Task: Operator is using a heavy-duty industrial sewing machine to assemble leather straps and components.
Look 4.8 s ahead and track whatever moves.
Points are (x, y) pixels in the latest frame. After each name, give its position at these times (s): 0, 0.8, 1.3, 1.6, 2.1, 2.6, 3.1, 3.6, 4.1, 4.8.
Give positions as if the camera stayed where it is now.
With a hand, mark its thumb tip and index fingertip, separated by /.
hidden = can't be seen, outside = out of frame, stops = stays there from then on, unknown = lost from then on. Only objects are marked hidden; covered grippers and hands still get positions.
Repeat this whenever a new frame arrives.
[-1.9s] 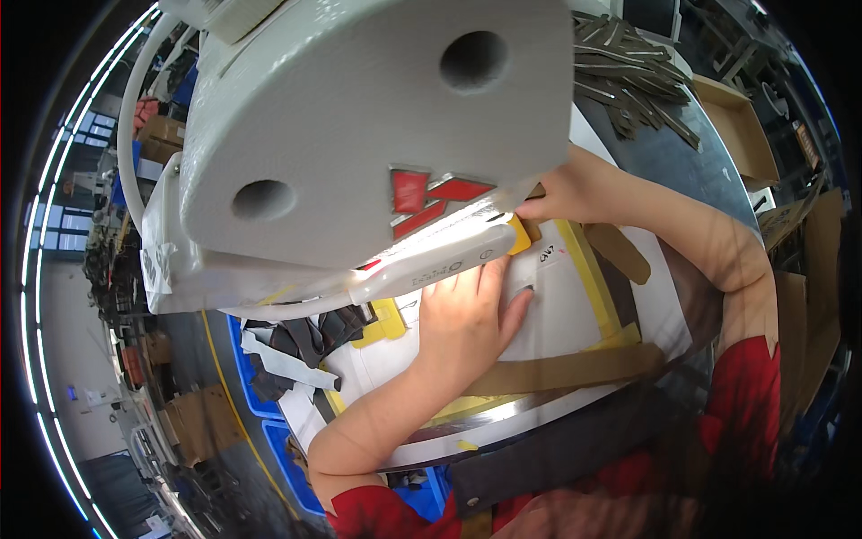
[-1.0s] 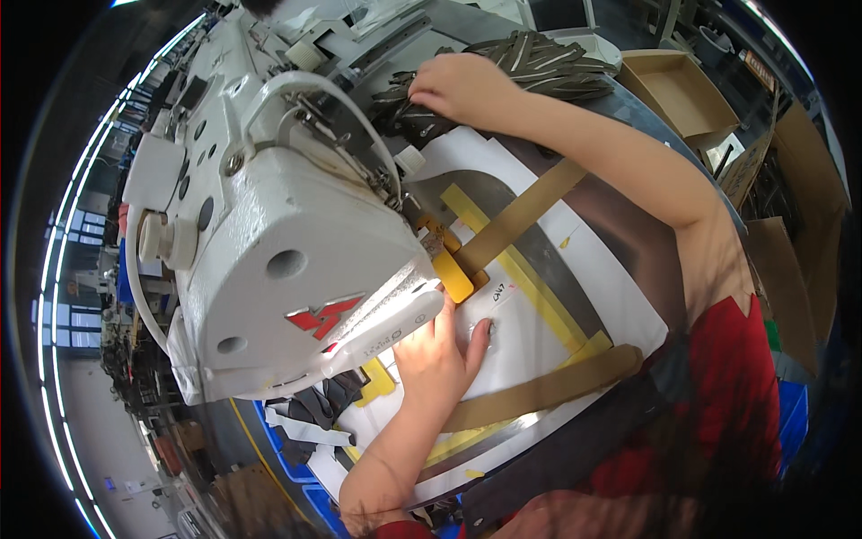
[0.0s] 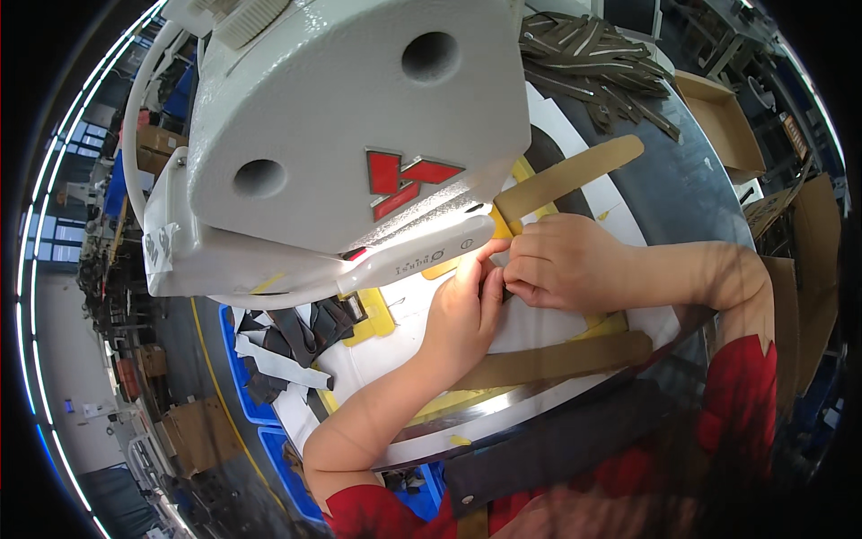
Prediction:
tan leather strap: (563, 179) (563, 179) (563, 179) (563, 179) (563, 179) (580, 161) (560, 172) (558, 174) (571, 167) (583, 159)
olive zipper strip: (509, 290) (636, 248) (643, 254) (539, 206) (539, 206) hidden hidden hidden hidden (606, 211)
dark fabric strip with gray backing: hidden hidden hidden hidden hidden hidden (246, 269) (150, 375) (416, 285) (350, 337)
left hand: (501, 274)/(503, 243) (487, 269)/(481, 236) (491, 267)/(479, 247) (490, 267)/(477, 247) (489, 272)/(477, 238) (488, 271)/(479, 237) (294, 263)/(276, 266) (129, 354)/(130, 336) (427, 277)/(419, 264) (444, 256)/(429, 239)
right hand: (518, 285)/(524, 274) (517, 216)/(511, 206) (521, 217)/(515, 211) (523, 212)/(523, 205) (527, 212)/(527, 207) (524, 253)/(505, 228) (516, 245)/(510, 229) (517, 244)/(506, 226) (515, 251)/(496, 225) (507, 259)/(483, 226)

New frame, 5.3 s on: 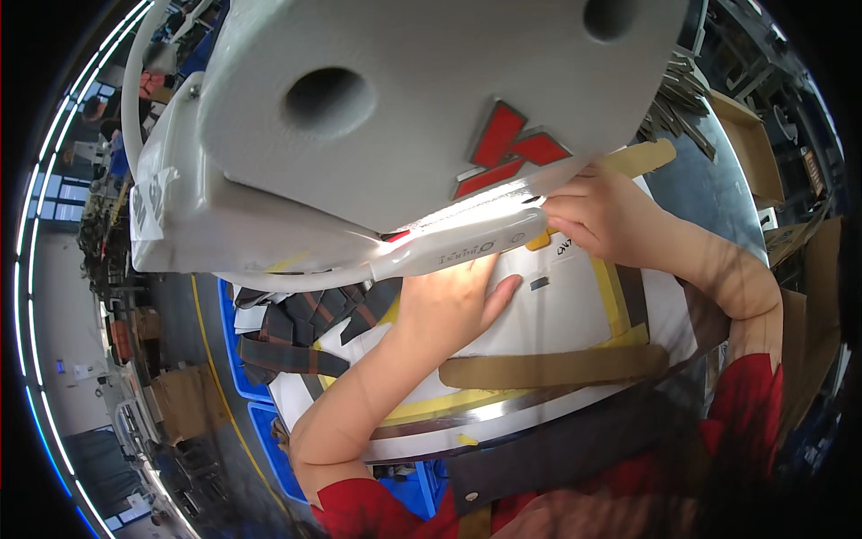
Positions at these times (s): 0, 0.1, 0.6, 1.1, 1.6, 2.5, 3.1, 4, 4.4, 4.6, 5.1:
tan leather strap: (633, 160) (637, 161) (637, 160) (639, 160) (633, 163) (625, 164) (629, 157) (593, 239) (576, 272) stops
olive zipper strip: hidden hidden hidden hidden hidden hidden (564, 214) (597, 282) (632, 338) (655, 244) (586, 233)
dark fabric strip with gray backing: (374, 306) (376, 304) (384, 298) (384, 297) (379, 303) (371, 305) (355, 302) (541, 286) (698, 216) (733, 112) (698, 159)
left hand: (512, 279)/(502, 229) (513, 276)/(504, 227) (519, 275)/(506, 231) (520, 273)/(506, 227) (514, 277)/(506, 227) (507, 277)/(500, 228) (473, 247)/(465, 233) (530, 302)/(529, 282) (628, 316)/(626, 267) (610, 289)/(599, 255) (508, 286)/(502, 261)
right hand: (554, 230)/(538, 208) (557, 219)/(542, 209) (557, 232)/(555, 212) (553, 244)/(558, 221) (541, 251)/(538, 223) (541, 257)/(528, 220) (544, 226)/(528, 194) (583, 315)/(566, 276) (679, 285)/(580, 281) (752, 153)/(671, 156) (671, 212)/(684, 219)

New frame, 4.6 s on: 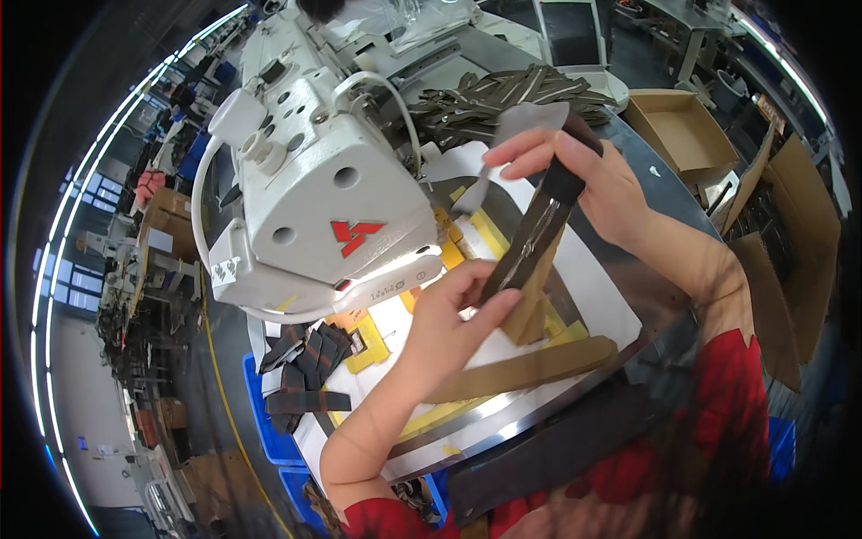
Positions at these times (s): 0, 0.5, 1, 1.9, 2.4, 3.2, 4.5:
tan leather strap: (531, 303) (531, 303) (563, 247) (510, 293) (492, 258) (488, 250) (484, 258)
olive zipper strip: (527, 249) (516, 263) (548, 233) (505, 291) (487, 229) (489, 228) (483, 237)
dark fabric strip with gray backing: (541, 124) (592, 165) (598, 166) (616, 187) (662, 205) (632, 207) (621, 198)
left hand: (514, 295)/(506, 274) (463, 320)/(454, 302) (489, 337)/(462, 317) (474, 316)/(460, 300) (480, 322)/(463, 279) (490, 313)/(450, 272) (485, 310)/(450, 266)
right hand: (562, 145)/(510, 183) (588, 220)/(606, 221) (484, 308)/(483, 300) (501, 293)/(498, 283) (471, 245)/(473, 221) (469, 242)/(467, 237) (469, 243)/(471, 236)

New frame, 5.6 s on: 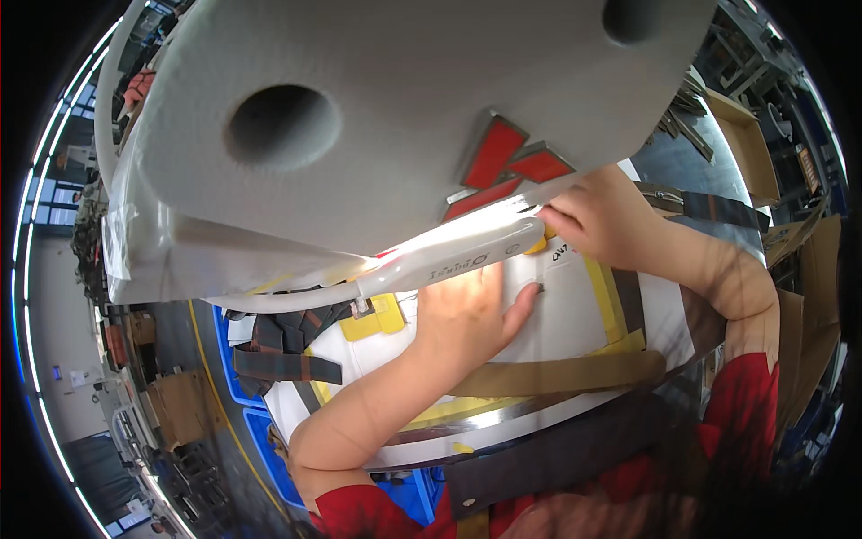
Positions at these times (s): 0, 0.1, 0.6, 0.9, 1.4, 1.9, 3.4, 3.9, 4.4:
tan leather strap: (653, 191) (651, 193) (627, 222) (612, 239) (587, 267) (517, 284) (515, 299) (520, 299) (508, 303)
olive zipper strip: (660, 201) (656, 201) (638, 229) (626, 245) (607, 272) (524, 301) (536, 301) (534, 308) (527, 309)
dark fabric strip with gray backing: (725, 210) (722, 210) (689, 273) (663, 311) (614, 370) (430, 401) (467, 351) stops
left hand: (527, 289)/(500, 237) (527, 289)/(500, 239) (591, 316)/(593, 280) (713, 237)/(715, 220) (552, 363)/(569, 351) (392, 471)/(393, 455) (475, 271)/(469, 234) (499, 283)/(499, 228) (496, 282)/(488, 235)
right hand: (544, 211)/(542, 190) (542, 251)/(532, 220) (542, 231)/(526, 207) (535, 224)/(513, 208) (532, 224)/(517, 211) (539, 224)/(521, 213) (528, 256)/(506, 222) (535, 253)/(510, 224) (528, 262)/(511, 223)

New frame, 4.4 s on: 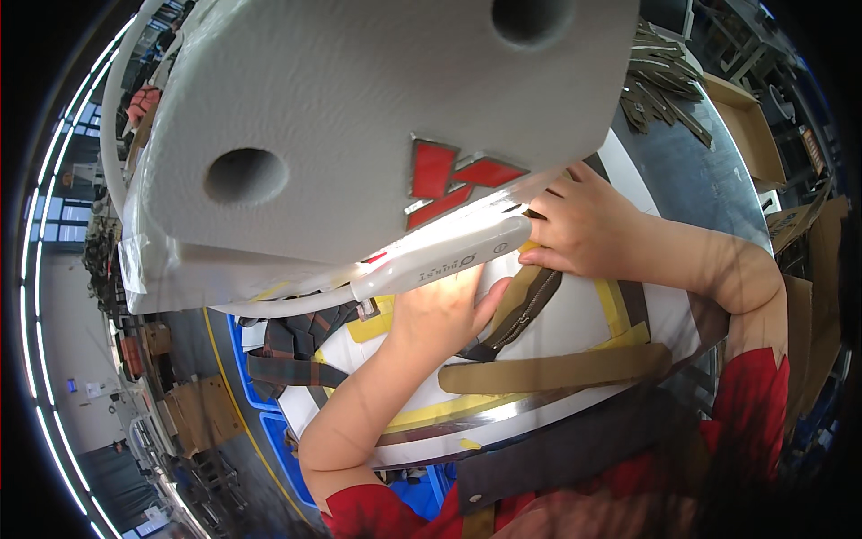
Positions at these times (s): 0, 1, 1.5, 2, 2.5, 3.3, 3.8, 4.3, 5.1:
tan leather strap: (512, 299) (518, 289) (503, 272) (563, 300) (290, 486) hidden hidden hidden hidden
olive zipper strip: (531, 305) (534, 299) (520, 282) (526, 264) (297, 492) hidden hidden hidden hidden
dark fabric strip with gray backing: (478, 352) (481, 348) (472, 327) (485, 302) (299, 517) hidden hidden hidden hidden
tan leather strap: (558, 371) (558, 371) (558, 371) (558, 371) (535, 362) (542, 332) (584, 254) (548, 185) (534, 202)
left hand: (500, 278)/(488, 233) (496, 277)/(486, 235) (475, 254)/(469, 228) (470, 285)/(447, 289) (283, 535)/(271, 531) (517, 354)/(514, 343) (525, 289)/(518, 282) (526, 289)/(528, 241) (516, 285)/(501, 233)
right hand: (530, 258)/(511, 220) (539, 253)/(517, 215) (535, 220)/(516, 192) (566, 249)/(559, 238) (578, 360)/(579, 359) (555, 333)/(550, 323) (634, 228)/(631, 209) (532, 210)/(545, 202) (540, 194)/(562, 174)

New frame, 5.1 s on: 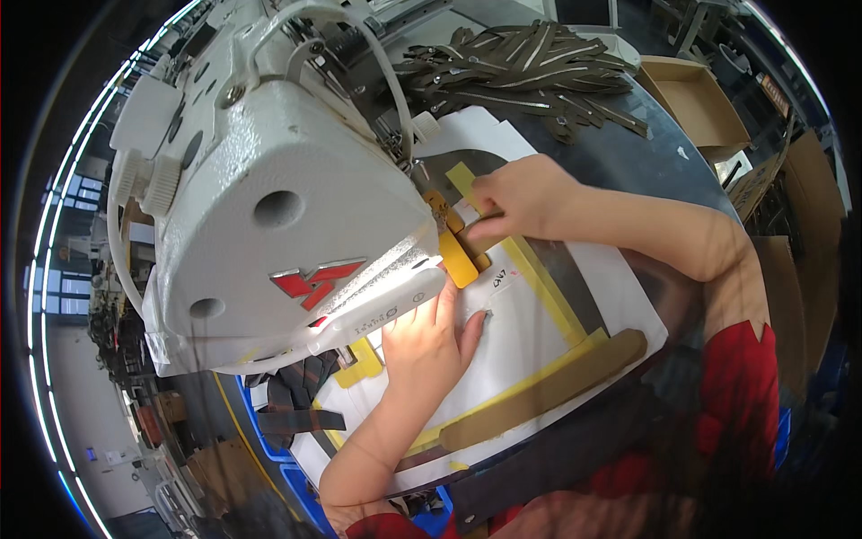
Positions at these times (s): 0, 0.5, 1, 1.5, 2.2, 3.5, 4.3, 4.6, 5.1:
tan leather strap: (480, 239) (531, 202) (534, 201) (534, 201) (534, 201) (564, 179) (563, 174) (543, 185) (534, 196)
olive zipper strip: hidden (470, 70) outside (500, 297) (493, 331) hidden (610, 279) (585, 254) (544, 217)
dark fabric strip with gray backing: hidden hidden hidden hidden hidden hidden hidden (221, 312) (234, 291)
left hand: (476, 318)/(451, 274) (477, 316)/(454, 275) (494, 319)/(482, 292) (471, 307)/(472, 272) (467, 316)/(476, 286) (469, 308)/(451, 286) (468, 306)/(451, 274) (462, 308)/(445, 282) (220, 306)/(210, 310)
right hand: (484, 230)/(502, 205) (480, 69)/(488, 58) unknown

